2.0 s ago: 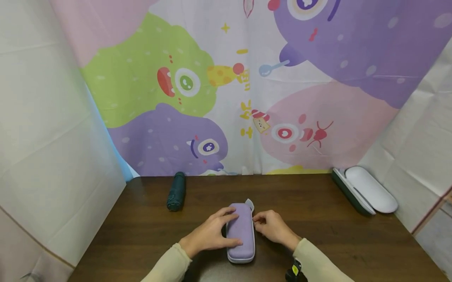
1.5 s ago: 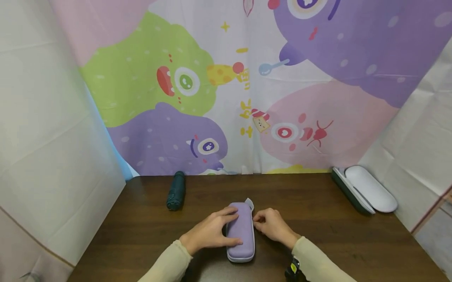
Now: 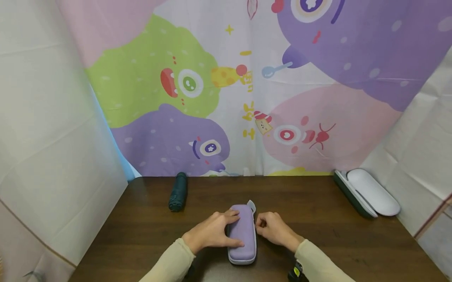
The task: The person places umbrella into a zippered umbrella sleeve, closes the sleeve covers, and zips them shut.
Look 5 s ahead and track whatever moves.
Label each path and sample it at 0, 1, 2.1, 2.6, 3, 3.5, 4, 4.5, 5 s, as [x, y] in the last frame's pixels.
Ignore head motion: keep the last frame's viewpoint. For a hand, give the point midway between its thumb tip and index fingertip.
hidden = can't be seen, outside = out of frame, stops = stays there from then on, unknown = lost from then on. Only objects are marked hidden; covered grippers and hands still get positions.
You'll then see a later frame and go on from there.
right hand: [254, 224] [254, 228] [255, 231] [255, 234] [256, 235] [256, 238] [256, 240] [256, 242] [257, 245]

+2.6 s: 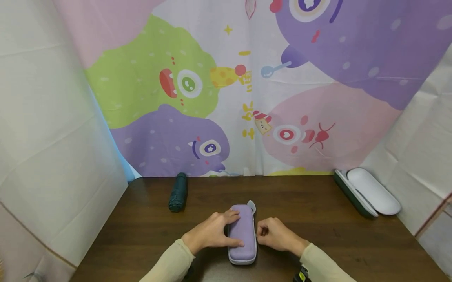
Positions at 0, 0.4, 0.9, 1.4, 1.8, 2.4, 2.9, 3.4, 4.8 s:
right hand: [256, 234] [256, 235] [256, 238] [256, 240] [257, 242] [257, 245] [258, 246] [258, 248] [258, 254]

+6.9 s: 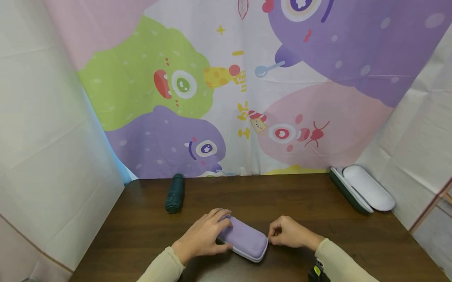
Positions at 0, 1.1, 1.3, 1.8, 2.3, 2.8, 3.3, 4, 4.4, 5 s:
right hand: [266, 237] [263, 220] [263, 219] [265, 221] [267, 223] [268, 225] [270, 227] [271, 231] [271, 236] [270, 240]

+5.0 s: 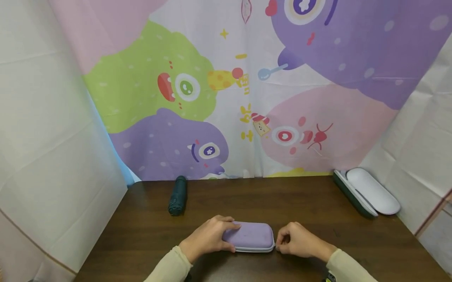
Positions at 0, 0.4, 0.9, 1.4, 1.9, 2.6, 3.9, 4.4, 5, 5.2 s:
lilac zippered umbrella case: [246, 237] [246, 237] [246, 237] [247, 237] [251, 244] [262, 246] stops
left hand: [235, 233] [235, 233] [236, 233] [235, 234] [238, 242] [254, 234] [259, 232] stops
right hand: [273, 243] [271, 248] [270, 248] [272, 232] [267, 219] [261, 212] [263, 214] [263, 215] [265, 216] [266, 218]

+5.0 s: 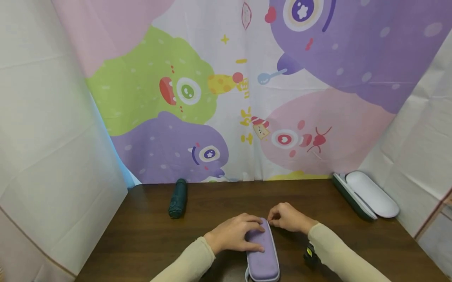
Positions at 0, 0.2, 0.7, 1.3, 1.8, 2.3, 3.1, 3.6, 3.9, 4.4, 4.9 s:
lilac zippered umbrella case: [262, 249] [262, 249] [255, 243] stops
right hand: [265, 219] [266, 221] [260, 215] [260, 218] [261, 220] [262, 226] [265, 234] [266, 238] [267, 241] [268, 247] [271, 250]

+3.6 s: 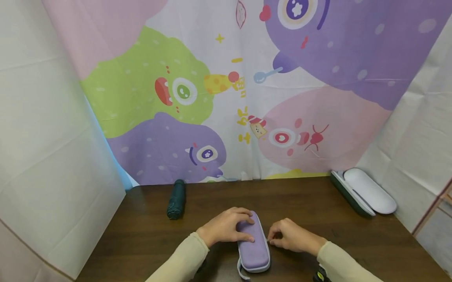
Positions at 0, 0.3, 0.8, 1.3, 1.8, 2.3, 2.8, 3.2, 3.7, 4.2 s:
right hand: [265, 237] [266, 240] [267, 246] [270, 249] [272, 238] [270, 229] [270, 230] [270, 230] [273, 231] [277, 232]

